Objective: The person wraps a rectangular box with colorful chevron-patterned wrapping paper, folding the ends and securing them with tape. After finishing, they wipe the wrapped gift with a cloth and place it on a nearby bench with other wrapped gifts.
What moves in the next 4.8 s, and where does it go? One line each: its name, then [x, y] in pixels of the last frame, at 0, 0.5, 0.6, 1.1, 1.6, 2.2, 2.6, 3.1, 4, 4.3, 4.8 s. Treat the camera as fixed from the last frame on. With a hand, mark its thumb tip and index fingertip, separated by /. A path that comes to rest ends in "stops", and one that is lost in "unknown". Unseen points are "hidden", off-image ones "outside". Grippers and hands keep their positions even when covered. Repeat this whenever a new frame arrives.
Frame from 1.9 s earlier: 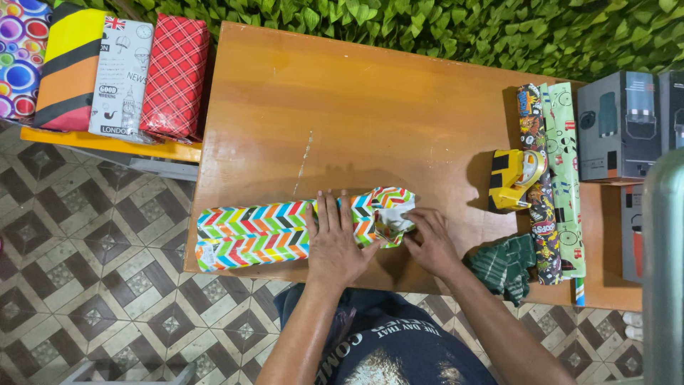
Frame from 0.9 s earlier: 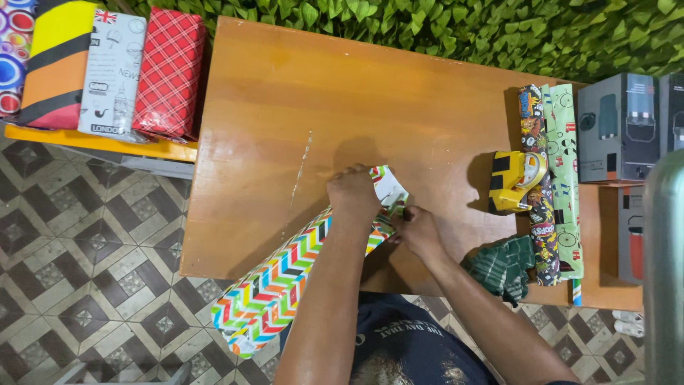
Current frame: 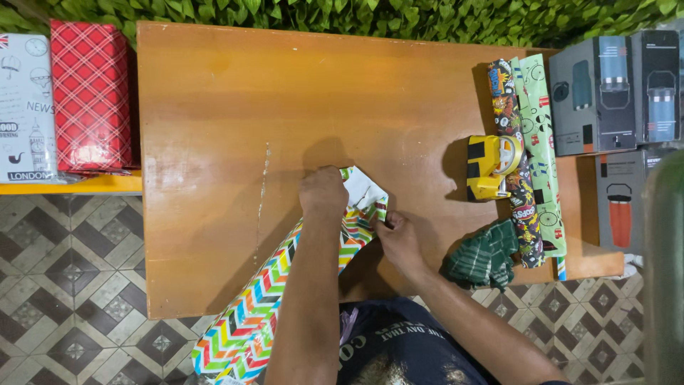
box wrapped in colorful chevron paper: [289, 273] [316, 245] [318, 231] [310, 210] [311, 205] [313, 206] [314, 205] [313, 206] [301, 210] [299, 209] [287, 217]
left hand: [333, 185]/[330, 182] [405, 168]/[382, 143] [410, 207]/[378, 154] [315, 244]/[300, 188] [310, 241]/[296, 182] [310, 240]/[299, 183] [313, 241]/[300, 184] [311, 241]/[300, 184] [310, 241]/[298, 185] [313, 244]/[297, 186] [340, 247]/[326, 188]
right hand: [375, 219]/[373, 226] [416, 211]/[412, 213] [418, 210]/[413, 210] [408, 180]/[406, 166] [410, 176]/[411, 167] [419, 169]/[424, 165] [401, 181]/[413, 163] [398, 179]/[409, 163] [394, 205]/[387, 192] [392, 208]/[392, 185] [367, 231]/[378, 191]

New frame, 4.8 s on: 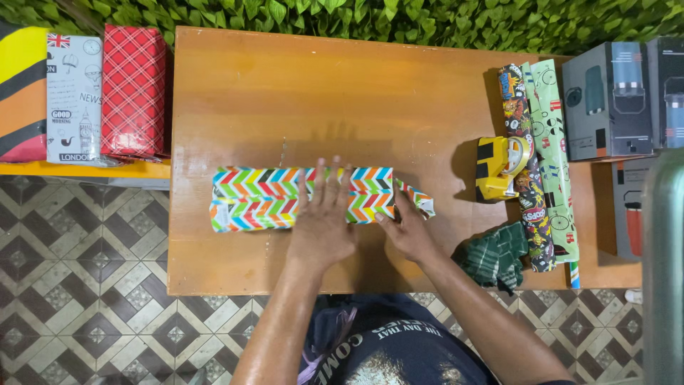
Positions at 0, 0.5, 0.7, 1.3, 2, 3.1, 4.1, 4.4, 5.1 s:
box wrapped in colorful chevron paper: [305, 198] [301, 217] [301, 218] [299, 220] [300, 220] [303, 220] [288, 209] [286, 209] [285, 214]
left hand: [353, 226]/[343, 170] [382, 183]/[377, 175] [379, 179]/[371, 173] [378, 183]/[372, 176] [383, 184]/[372, 170] [384, 186]/[374, 172] [377, 196]/[372, 186] [378, 200]/[375, 180] [379, 225]/[376, 211]
right hand: [379, 217]/[392, 179] [373, 228]/[372, 204] [379, 226]/[378, 195] [394, 178]/[391, 169] [399, 188]/[408, 181] [420, 195]/[424, 187] [389, 234]/[387, 226] [385, 227]/[383, 216] [387, 227]/[383, 217]

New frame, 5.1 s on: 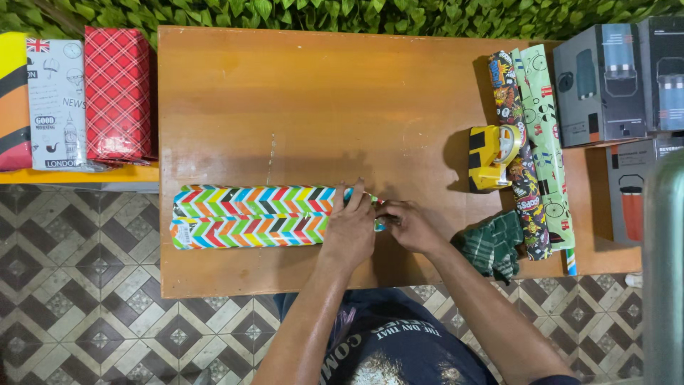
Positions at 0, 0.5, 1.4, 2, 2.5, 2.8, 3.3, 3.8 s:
box wrapped in colorful chevron paper: [276, 216] [275, 219] [278, 221] [276, 221] [275, 233] [282, 237] [307, 233] [337, 233]
left hand: [371, 225]/[368, 210] [367, 228]/[365, 214] [367, 233]/[365, 212] [367, 229]/[366, 210] [375, 230]/[364, 210] [380, 229]/[369, 209] [393, 201]/[377, 170] [395, 173]/[381, 160]
right hand: [380, 226]/[375, 216] [389, 229]/[390, 219] [403, 223]/[420, 215] [393, 219]/[412, 212] [386, 229]/[380, 229] [386, 219]/[377, 212] [400, 189]/[395, 177] [425, 181]/[421, 170]

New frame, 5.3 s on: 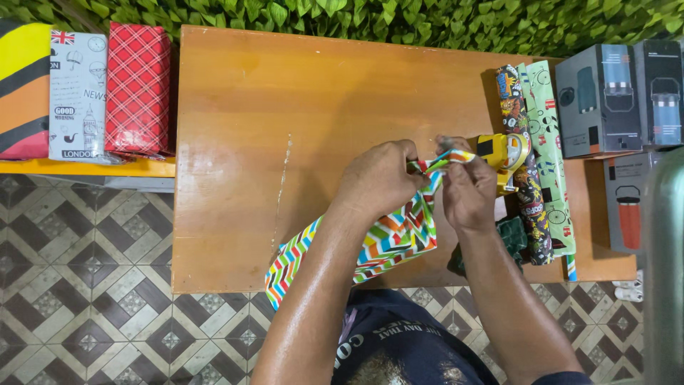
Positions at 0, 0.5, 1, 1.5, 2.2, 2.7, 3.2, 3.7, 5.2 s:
box wrapped in colorful chevron paper: [366, 235] [365, 235] [397, 211] [415, 222] [402, 219] [401, 225] [411, 226] [410, 222] [406, 218]
left hand: [427, 185]/[412, 170] [425, 180]/[418, 177] [424, 136]/[422, 139] [365, 150]/[364, 125] [370, 179]/[369, 172] [364, 173]/[366, 173] [374, 182]/[375, 167] [368, 203]/[371, 165] [362, 209]/[341, 178]
right hand: [449, 166]/[446, 166] [446, 156]/[439, 158] [457, 225]/[442, 146] [434, 201]/[408, 159] [411, 227]/[393, 171] [421, 196]/[392, 169] [397, 176]/[393, 164] [392, 167]/[389, 152] [383, 253]/[388, 195]

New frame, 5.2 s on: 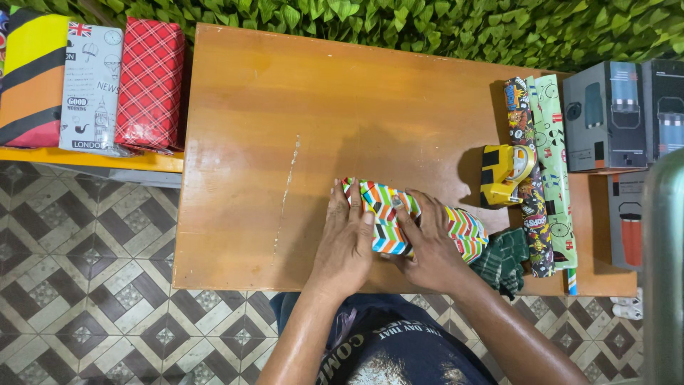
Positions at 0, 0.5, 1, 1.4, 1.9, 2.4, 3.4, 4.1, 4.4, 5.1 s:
box wrapped in colorful chevron paper: [413, 222] [412, 225] [401, 221] [398, 219] stops
left hand: [371, 212]/[350, 180] [352, 215]/[333, 186] [326, 221]/[311, 198] [321, 225]/[304, 206] [330, 228]/[308, 208] [334, 233]/[324, 231] [331, 231]/[320, 229] [332, 231]/[318, 229] [331, 231]/[317, 235] [331, 225]/[320, 227]
right hand: [387, 258]/[396, 200] [383, 260]/[383, 206] [373, 259]/[353, 212] [369, 258]/[344, 220] [356, 264]/[344, 227] [354, 264]/[344, 230] [518, 182]/[516, 189] [512, 207]/[509, 205] [505, 204]/[499, 205] [432, 242]/[432, 232]

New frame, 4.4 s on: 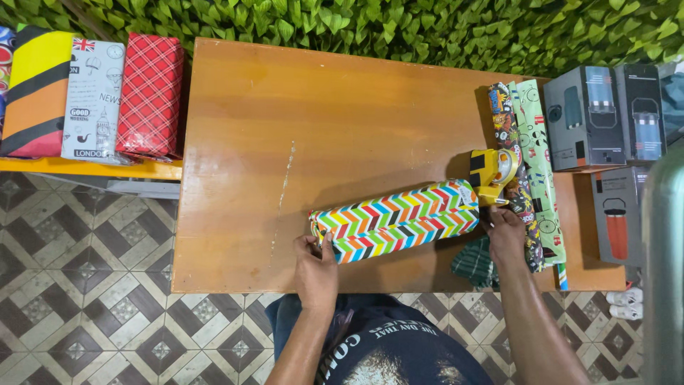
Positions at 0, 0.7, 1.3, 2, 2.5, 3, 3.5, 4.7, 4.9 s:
box wrapped in colorful chevron paper: [395, 221] [392, 221] [385, 218] [386, 215] [387, 215] [388, 214] [392, 215] [325, 158] [320, 154]
left hand: [328, 236]/[314, 240] [328, 230]/[317, 233] [317, 229]/[312, 210] [321, 226]/[322, 208] [319, 228]/[323, 208] [321, 228]/[321, 205] [322, 227]/[320, 204] [321, 246]/[304, 222] [328, 247]/[305, 205]
right hand: [494, 208]/[489, 209] [425, 244]/[425, 235] [338, 239]/[343, 235] [328, 234]/[336, 233] [328, 233]/[339, 227] [332, 232]/[352, 225] [336, 229]/[373, 222] [395, 220]/[391, 213] [376, 242]/[390, 225]

